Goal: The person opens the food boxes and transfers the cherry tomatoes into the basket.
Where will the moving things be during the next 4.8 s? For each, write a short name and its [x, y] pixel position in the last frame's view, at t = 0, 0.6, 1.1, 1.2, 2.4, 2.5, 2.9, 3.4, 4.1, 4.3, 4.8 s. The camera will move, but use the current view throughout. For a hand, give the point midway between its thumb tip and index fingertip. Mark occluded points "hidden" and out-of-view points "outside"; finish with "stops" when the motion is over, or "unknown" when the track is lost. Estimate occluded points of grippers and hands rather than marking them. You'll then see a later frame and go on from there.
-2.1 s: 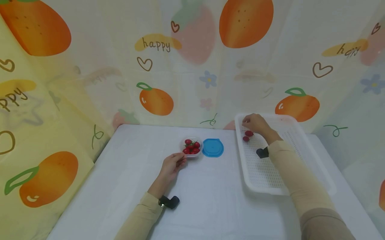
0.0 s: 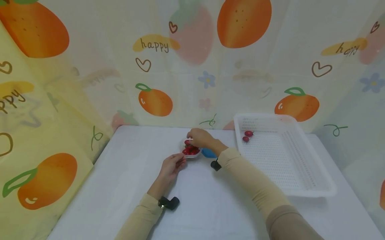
red cherry tomato: [188, 143] hidden hidden hidden [187, 142] [187, 142] [189, 138] [200, 130] [224, 116] [233, 117] [248, 125]
right hand: [184, 140] [183, 144] [184, 145] [184, 146] [181, 145] [181, 144] [183, 141] [193, 132] [216, 118] [225, 119] [241, 127]

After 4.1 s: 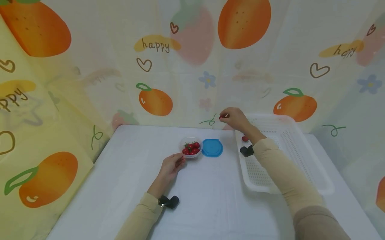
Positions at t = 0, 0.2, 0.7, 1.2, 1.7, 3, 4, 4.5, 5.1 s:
red cherry tomato: [224, 116] [232, 117] [248, 125] [252, 132] [251, 137] stops
right hand: [216, 118] [225, 118] [241, 127] [246, 137] [246, 140] [229, 120] [194, 133] [187, 145] [187, 148]

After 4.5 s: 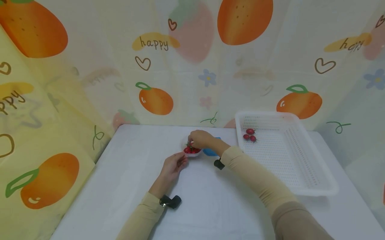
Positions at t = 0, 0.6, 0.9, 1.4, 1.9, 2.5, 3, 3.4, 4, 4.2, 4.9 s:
red cherry tomato: [192, 145] [190, 145] [190, 145] [189, 143] [192, 137] [201, 127] [222, 113] [243, 112] [258, 124] [260, 128] [260, 136]
right hand: [188, 145] [188, 148] [188, 148] [186, 147] [187, 142] [194, 131] [215, 117] [235, 115] [251, 126] [253, 130] [255, 134]

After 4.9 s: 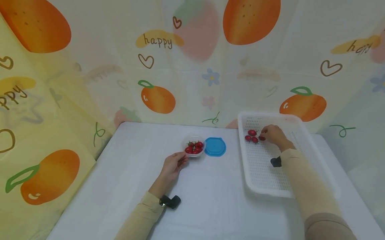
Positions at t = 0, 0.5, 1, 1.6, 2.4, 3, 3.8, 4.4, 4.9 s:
red cherry tomato: [200, 145] [200, 145] [200, 145] [200, 145] [200, 145] hidden hidden hidden [195, 137]
right hand: [257, 135] [255, 124] [237, 119] [212, 126] [194, 141] [193, 146] [191, 146] [192, 145] [193, 141]

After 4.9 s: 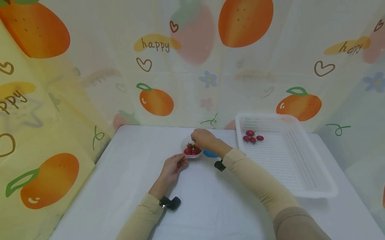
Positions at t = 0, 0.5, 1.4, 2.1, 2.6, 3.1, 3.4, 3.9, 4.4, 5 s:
red cherry tomato: [194, 138] [197, 131] [225, 115] [255, 118] [264, 126] [268, 131] [268, 135] stops
right hand: [192, 142] [192, 135] [218, 118] [249, 121] [257, 129] [262, 135] [262, 137] [257, 125] [234, 114] [199, 129]

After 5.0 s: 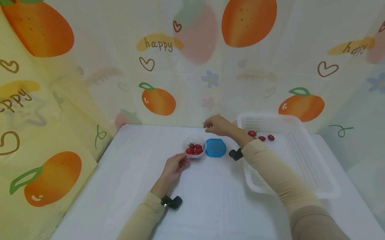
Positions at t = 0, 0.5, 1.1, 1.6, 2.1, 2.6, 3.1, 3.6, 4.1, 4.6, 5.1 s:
red cherry tomato: [194, 152] [194, 152] [194, 150] [194, 149] [193, 146] [198, 136] [209, 125] [232, 120] [254, 124] [265, 141] [266, 147]
right hand: [201, 129] [192, 145] [191, 153] [189, 153] [189, 151] [192, 140] [202, 129] [224, 121] [246, 126] [258, 141] [257, 145]

